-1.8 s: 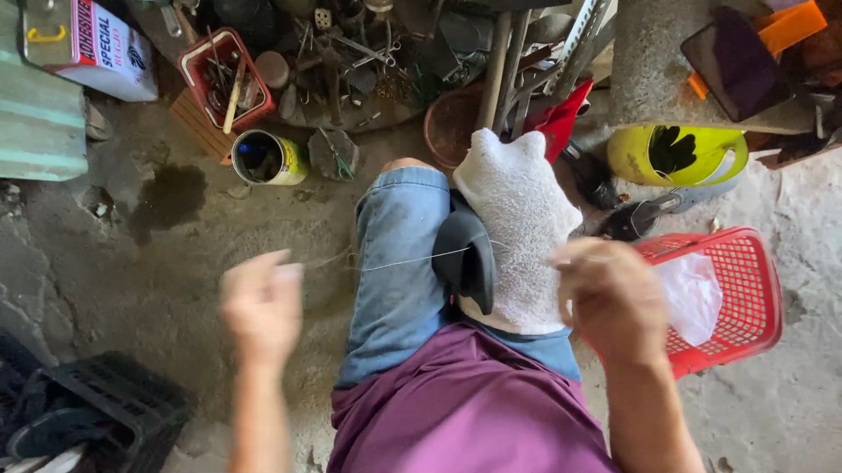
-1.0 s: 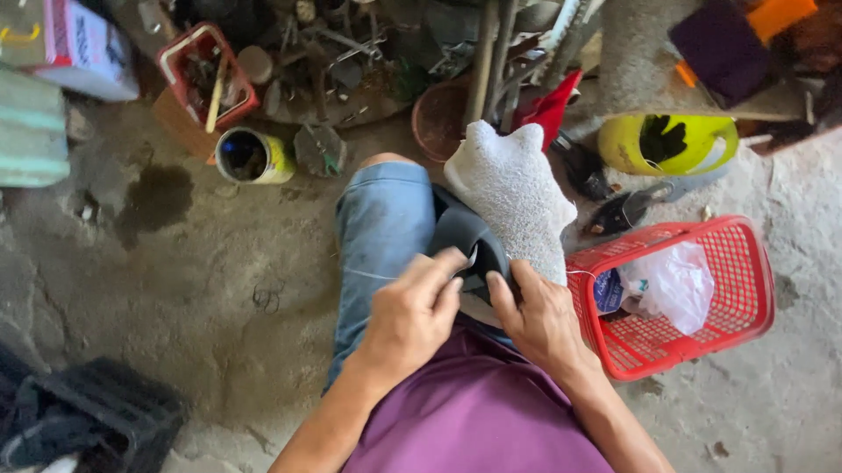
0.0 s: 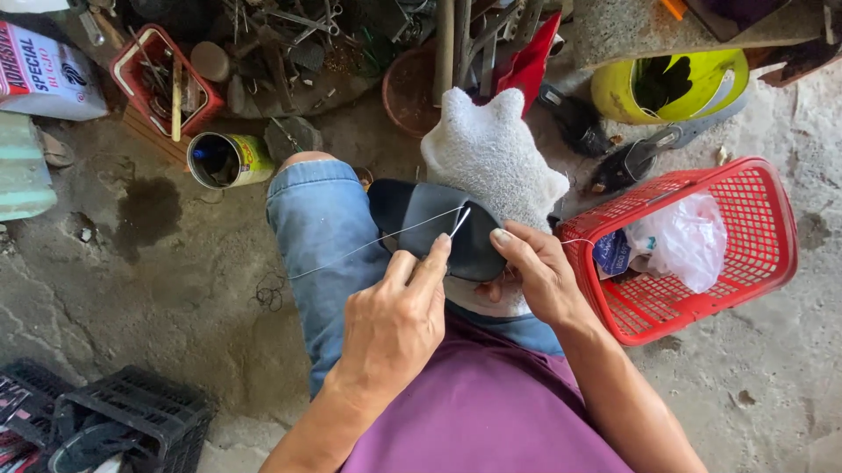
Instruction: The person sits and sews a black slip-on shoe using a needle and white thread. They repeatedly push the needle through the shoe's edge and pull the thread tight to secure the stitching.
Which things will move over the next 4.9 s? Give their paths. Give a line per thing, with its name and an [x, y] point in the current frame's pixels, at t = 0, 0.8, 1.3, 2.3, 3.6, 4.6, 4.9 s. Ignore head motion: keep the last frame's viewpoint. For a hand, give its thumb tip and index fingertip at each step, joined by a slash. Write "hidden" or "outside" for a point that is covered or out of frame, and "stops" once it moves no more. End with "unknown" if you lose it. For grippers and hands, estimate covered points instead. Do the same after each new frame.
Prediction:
black slip-on sandal: [441, 229] [420, 239] [425, 235] [410, 254] [410, 254] [428, 252] [431, 251]
stitching needle with handle: [457, 227] [413, 247] [429, 238] [406, 259] [318, 296] [339, 319] [215, 339]
white thread: [384, 238] [384, 238] [384, 238] [503, 252] [372, 263] [388, 276] [334, 281]
left hand: [433, 271]/[445, 236] [374, 279]/[405, 249] [402, 253]/[432, 240] [405, 257]/[395, 264] [347, 284]/[343, 276] [364, 323]/[353, 332] [230, 337]/[234, 348]
right hand: [493, 233]/[499, 264] [434, 269]/[450, 272] [428, 274]/[449, 260] [481, 285]/[468, 291] [448, 356]/[435, 291] [437, 309]/[469, 287] [444, 308]/[477, 285]

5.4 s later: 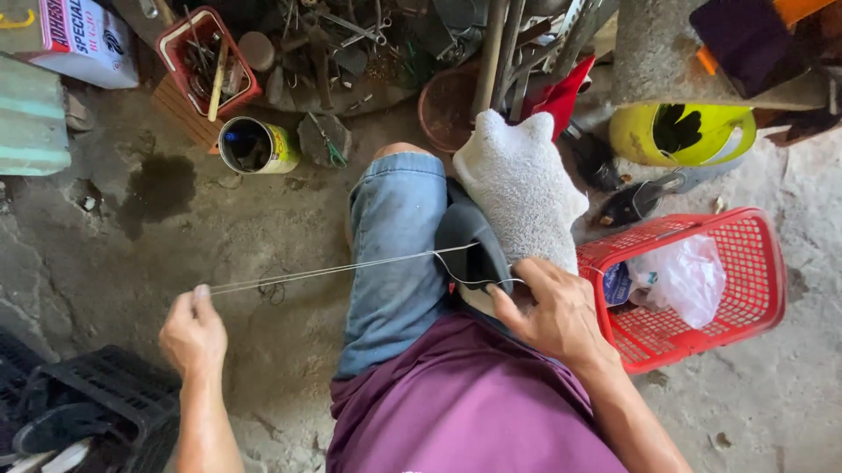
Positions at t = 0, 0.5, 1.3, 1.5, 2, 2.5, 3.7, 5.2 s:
stitching needle with handle: [200, 297] [205, 305] [390, 280] [409, 272] [401, 285] [407, 298] [425, 283] [202, 278]
white thread: [342, 268] [342, 261] [431, 248] [438, 253] [460, 274] [463, 250] [481, 248] [364, 234]
left hand: [202, 291]/[203, 299] [206, 300]/[219, 297] [405, 265]/[406, 260] [414, 264]/[411, 260] [420, 283]/[427, 285] [442, 295]/[445, 291] [460, 271]/[460, 273] [215, 267]/[199, 249]
right hand: [488, 294]/[514, 287] [469, 294]/[483, 249] [465, 309]/[470, 279] [476, 306]/[476, 303] [566, 293]/[573, 291] [494, 294]/[492, 275] [481, 278]/[475, 281] [491, 279]/[501, 237]

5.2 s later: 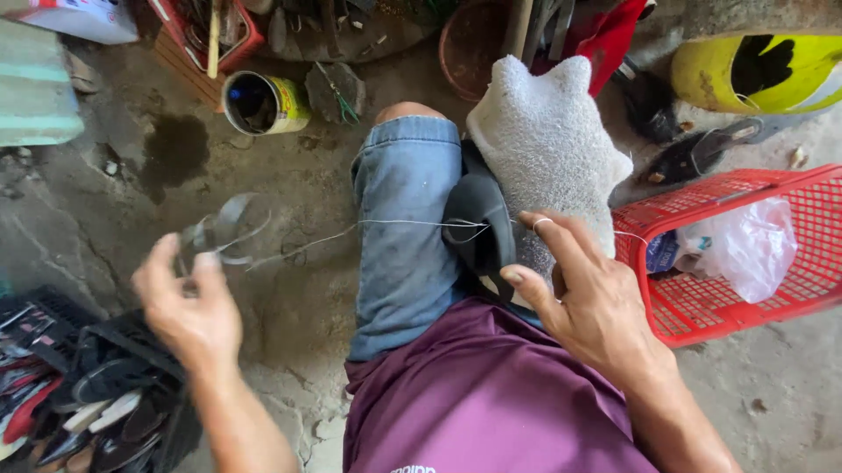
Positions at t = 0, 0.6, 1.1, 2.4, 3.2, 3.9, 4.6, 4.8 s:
black slip-on sandal: [479, 226] [479, 232] [482, 226] [512, 209] [504, 213] [479, 214] [463, 243] [463, 243]
stitching needle with handle: [195, 269] [457, 291] [480, 289] [553, 213] [533, 207] [473, 207] [458, 244] [459, 249]
white thread: [362, 223] [483, 239] [390, 244] [472, 205] [472, 205] [472, 205] [530, 268] [502, 246]
left hand: [207, 256]/[188, 238] [461, 280]/[481, 256] [481, 276]/[500, 240] [512, 254]/[538, 220] [484, 249]/[522, 210] [464, 219]/[484, 203] [469, 255]/[446, 250] [470, 255]/[448, 254]
right hand: [511, 274]/[524, 221] [639, 214]/[662, 266] [643, 285]/[643, 271] [583, 223]/[588, 234] [548, 239]/[566, 238] [516, 259]/[543, 216] [561, 296]/[552, 289] [512, 255]/[509, 227]

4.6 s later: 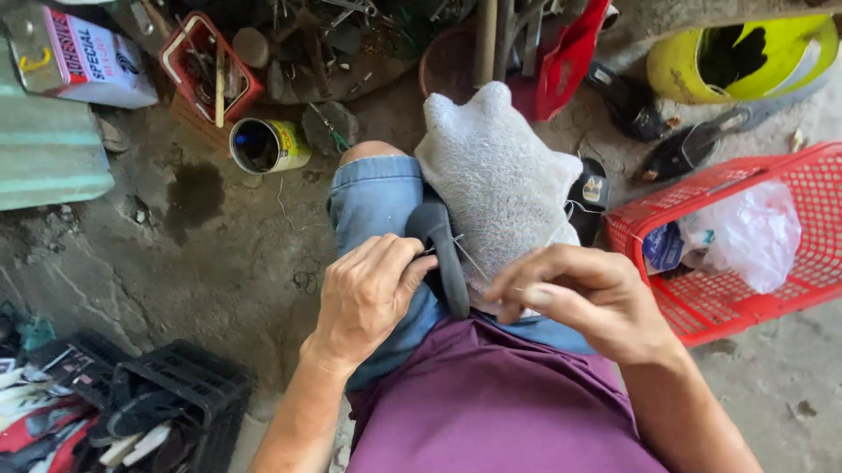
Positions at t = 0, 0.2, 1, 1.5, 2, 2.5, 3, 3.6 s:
black slip-on sandal: [439, 252] [439, 252] [439, 252] [463, 240] [470, 238] [481, 239] stops
stitching needle with handle: [426, 251] [429, 256] [356, 271] [428, 229] [434, 265] [449, 274] [215, 331] [459, 298]
white thread: [474, 263] [458, 249] [389, 246] [418, 237] [414, 254] [441, 252] [364, 268] [321, 240]
left hand: [436, 260]/[417, 258] [440, 261]/[419, 261] [387, 265]/[364, 284] [426, 229]/[437, 219] [439, 271]/[416, 304] [447, 263]/[441, 268] [216, 325]/[217, 335] [455, 279]/[445, 255]
right hand: [519, 292]/[512, 286] [479, 259]/[472, 233] [539, 307]/[512, 314] [472, 269]/[491, 234] [511, 257]/[520, 267] [509, 259]/[537, 278] [522, 251]/[556, 271] [517, 260]/[545, 272]

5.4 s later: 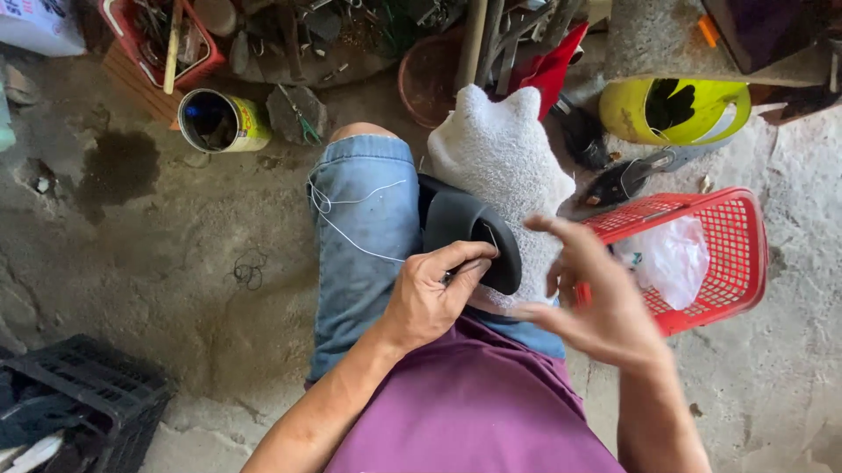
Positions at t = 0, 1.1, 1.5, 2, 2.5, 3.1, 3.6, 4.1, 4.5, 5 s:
black slip-on sandal: [470, 234] [472, 225] [473, 224] [468, 230] [461, 236] [436, 246] [436, 246] [436, 246] [441, 243] [455, 243]
stitching needle with handle: [464, 267] [501, 225] [508, 220] [501, 222] [487, 225] [444, 239] [386, 245] [361, 269] [405, 261] [435, 268]
white thread: [349, 236] [409, 234] [409, 234] [409, 234] [409, 234] [515, 257] [458, 238] [422, 247] [406, 241] [445, 260]
left hand: [483, 266]/[494, 254] [470, 270]/[486, 233] [478, 259]/[502, 235] [463, 255]/[496, 229] [455, 242]/[485, 215] [451, 251]/[434, 243] [411, 259]/[359, 256] [379, 270]/[370, 286] [416, 260]/[417, 243] [448, 276]/[422, 300]
right hand: [524, 310]/[535, 224] [531, 239]/[534, 245] [532, 240]/[533, 245] [512, 252]/[529, 253] [501, 266]/[518, 253] [533, 290]/[518, 291] [497, 258]/[495, 216] [545, 333]/[513, 345] [432, 300]/[474, 229] [487, 278]/[507, 287]

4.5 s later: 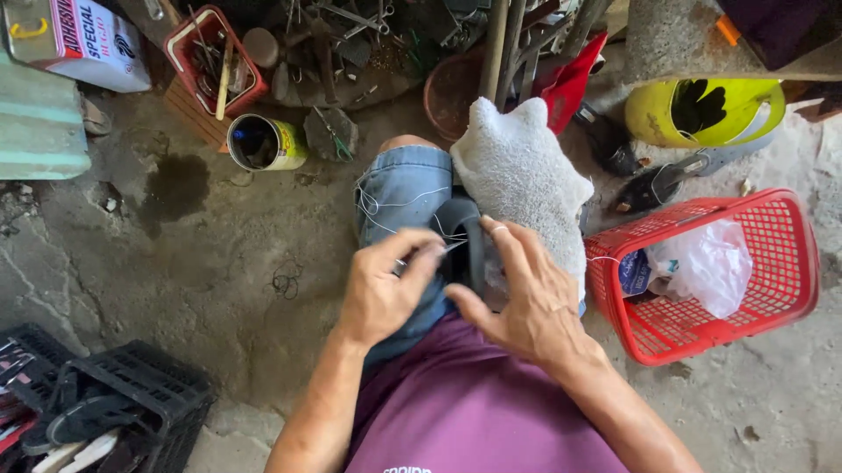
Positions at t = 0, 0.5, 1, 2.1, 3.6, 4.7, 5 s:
black slip-on sandal: [463, 242] [477, 242] [487, 241] [484, 245] [505, 234] [499, 232] [495, 233]
stitching needle with handle: [428, 255] [456, 260] [445, 275] [471, 307] [327, 210] [542, 229] [535, 232]
white thread: [428, 234] [463, 249] [482, 254] [476, 259] [408, 231] [447, 230] [447, 230]
left hand: [438, 254]/[439, 237] [467, 267]/[444, 291] [458, 273]/[451, 279] [468, 278]/[470, 277] [323, 245]/[328, 216] [501, 260]/[541, 234] [495, 252]/[538, 235]
right hand: [454, 293]/[492, 225] [507, 272]/[528, 283] [512, 270]/[539, 286] [542, 275]/[555, 267] [562, 252]/[565, 250] [548, 251]/[553, 249] [537, 261]/[546, 258]

